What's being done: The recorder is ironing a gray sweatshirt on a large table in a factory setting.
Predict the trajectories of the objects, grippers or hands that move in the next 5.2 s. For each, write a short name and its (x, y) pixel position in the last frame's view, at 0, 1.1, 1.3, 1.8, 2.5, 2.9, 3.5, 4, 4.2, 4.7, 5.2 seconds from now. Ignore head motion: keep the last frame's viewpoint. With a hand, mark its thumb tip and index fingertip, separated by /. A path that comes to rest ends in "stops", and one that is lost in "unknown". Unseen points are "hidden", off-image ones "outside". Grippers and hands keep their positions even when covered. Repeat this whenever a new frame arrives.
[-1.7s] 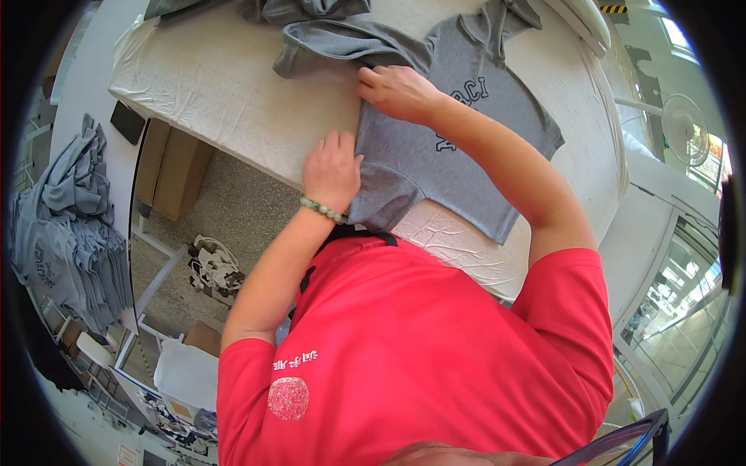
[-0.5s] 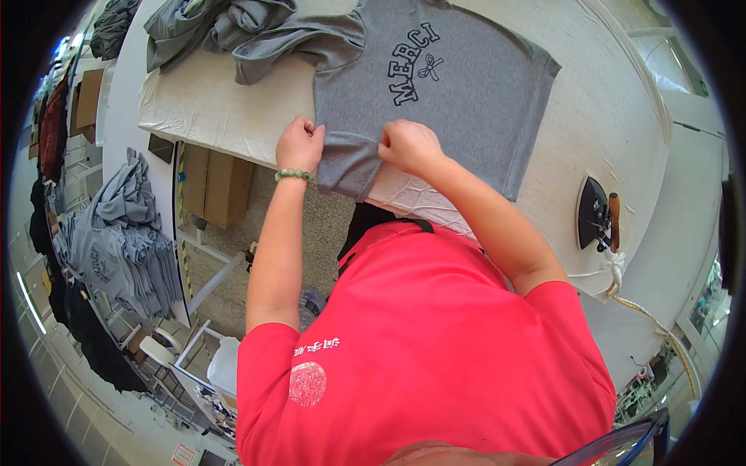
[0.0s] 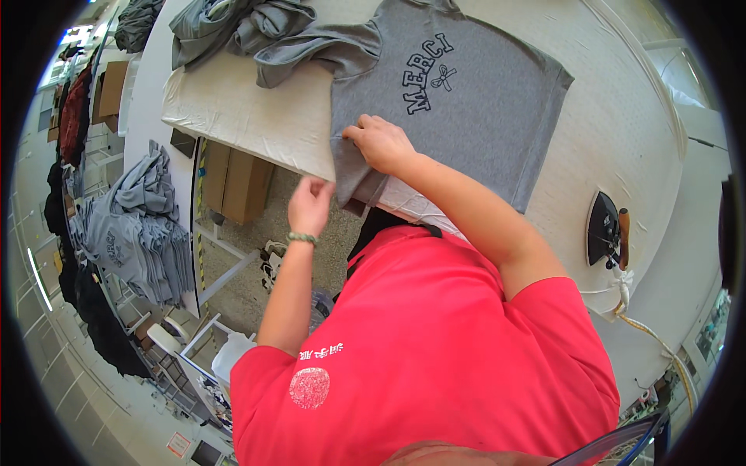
gray MERCI hooded sweatshirt: (443, 84) (437, 73) (437, 74) (437, 73) (434, 69) (439, 69) (443, 78) (441, 77) (441, 74) (440, 76) (441, 83)
left hand: (333, 178)/(323, 185) (377, 26)/(370, 38) (384, 35)/(373, 38) (377, 39)/(369, 37) (371, 28)/(389, 6) (364, 29)/(390, 6) (396, 7)/(396, 5) (399, 3)/outside (397, 2)/outside (397, 6)/(388, 5) (397, 4)/(391, 2)
right hand: (356, 143)/(348, 136) outside outside/(403, 0) (405, 0)/outside outside outside (456, 25)/(458, 26) (451, 22)/(453, 22) (429, 10)/(432, 0) outside (422, 50)/(425, 22)

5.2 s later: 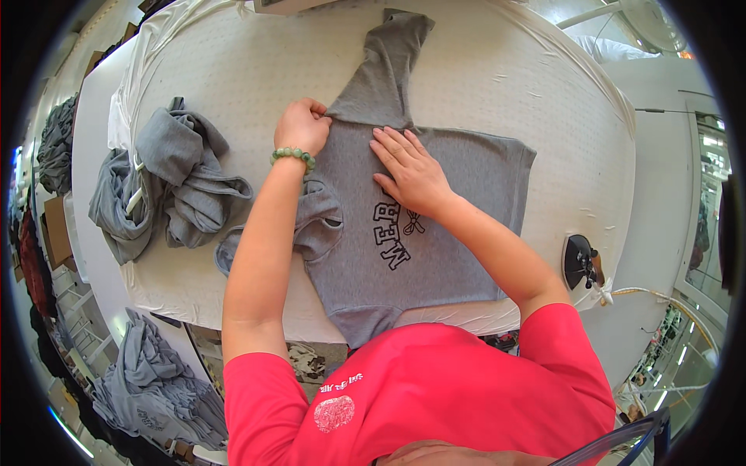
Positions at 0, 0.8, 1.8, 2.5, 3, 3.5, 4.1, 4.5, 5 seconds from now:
black steam iron with wooden handle: (582, 261) (582, 261) (582, 261) (582, 261) (582, 261) (582, 261) (581, 258) (567, 228) (359, 150)
left hand: (329, 118)/(320, 114) (326, 117)/(321, 108) (316, 168)/(305, 142) (308, 175)/(302, 175) (310, 169)/(299, 176) (305, 167)/(324, 126) (294, 173)/(313, 125) (294, 172)/(313, 125) (302, 170)/(316, 132)
right hand: (378, 179)/(372, 143) (377, 179)/(373, 144) (353, 147)/(340, 124) (327, 110)/(328, 110) (334, 111)/(328, 110) (367, 152)/(365, 117) (585, 262)/(606, 251) (574, 230)/(579, 221) (369, 137)/(395, 129)

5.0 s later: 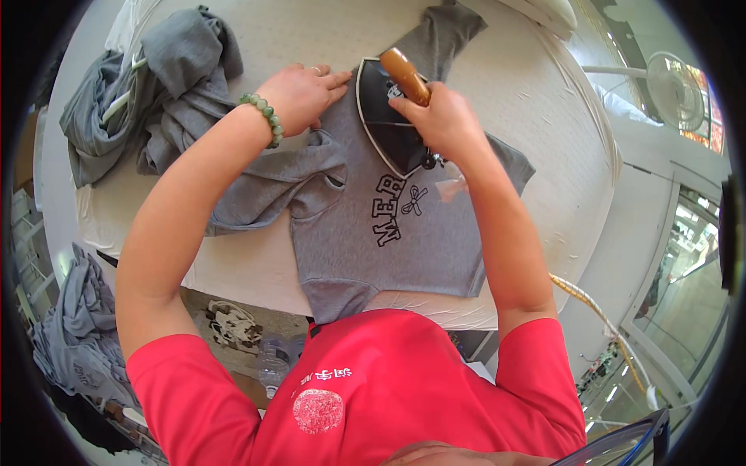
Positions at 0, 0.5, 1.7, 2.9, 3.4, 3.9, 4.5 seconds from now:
black steam iron with wooden handle: (396, 114) (353, 124) (339, 270) (456, 308) (524, 295) (506, 314) (427, 310)
left hand: (310, 120)/(338, 86) (294, 196)/(295, 186) (288, 208)/(278, 207) (298, 300)/(294, 301) (455, 298)/(469, 273) (370, 293)/(380, 277) (352, 300)/(355, 292)
right hand: (398, 107)/(421, 107) (357, 121)/(371, 102) (361, 250)/(364, 216) (468, 294)/(464, 268) (526, 279)/(532, 264) (495, 294)/(506, 273) (415, 305)/(420, 291)

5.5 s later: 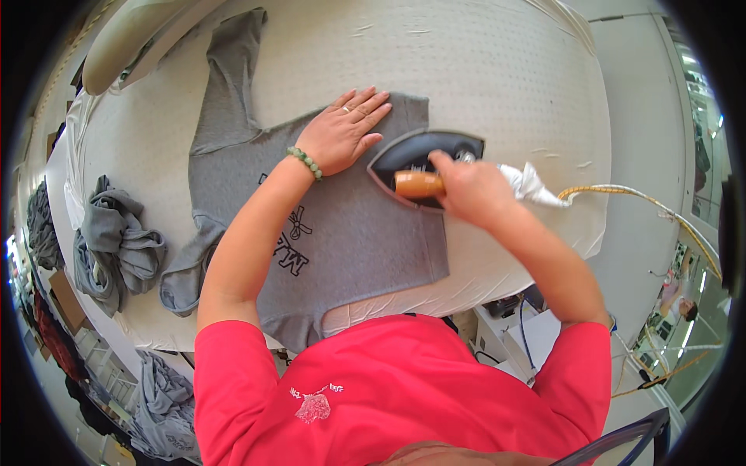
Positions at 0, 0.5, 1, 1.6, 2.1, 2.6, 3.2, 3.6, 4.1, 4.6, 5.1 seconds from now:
black steam iron with wooden handle: (424, 170) (387, 106) (324, 121) (473, 201) (427, 119) (451, 243) (492, 233) (490, 233) (493, 232) (490, 228) (439, 148)
left hand: (378, 136)/(387, 100) (306, 166)/(302, 121) unknown
right hand: (444, 190)/(437, 160) (408, 106)/(400, 88) (330, 118)/(345, 103) (482, 200)/(498, 185) (437, 111)/(443, 111) (462, 259)/(464, 239) (506, 231)/(514, 212) (504, 231)/(513, 213) (503, 235)/(516, 215) (493, 237)/(506, 213) (442, 142)/(454, 132)

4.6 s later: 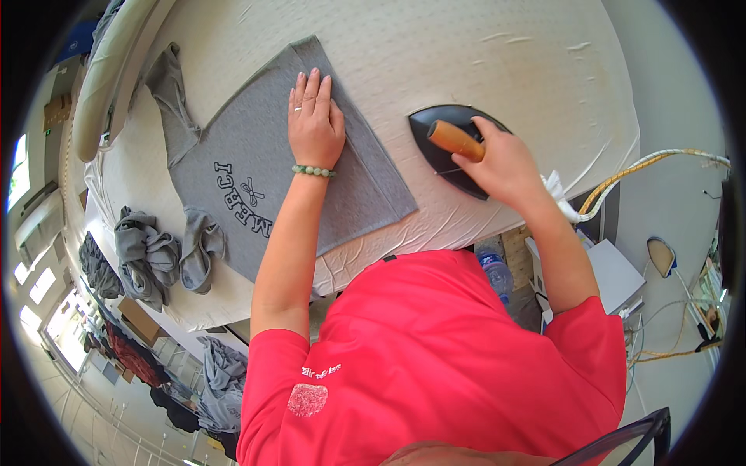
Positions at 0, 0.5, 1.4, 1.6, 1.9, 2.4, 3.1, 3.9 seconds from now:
black steam iron with wooden handle: (457, 144) (354, 75) (211, 171) (192, 175) (199, 180) (246, 153) (487, 105) (470, 106)
left hand: (330, 101)/(330, 76) (246, 165)/(230, 146) (175, 149)/(176, 136) (174, 151)/(176, 136) (173, 153)/(176, 137) (211, 128)/(208, 111) (328, 153)/(313, 125) (249, 268)/(240, 275)
right hand: (463, 154)/(476, 122) (348, 68)/(367, 52) (201, 170)/(222, 154) (180, 176)/(201, 160) (191, 189)/(206, 162) (242, 150)/(259, 123) (497, 84)/(509, 84) (464, 94)/(481, 93)

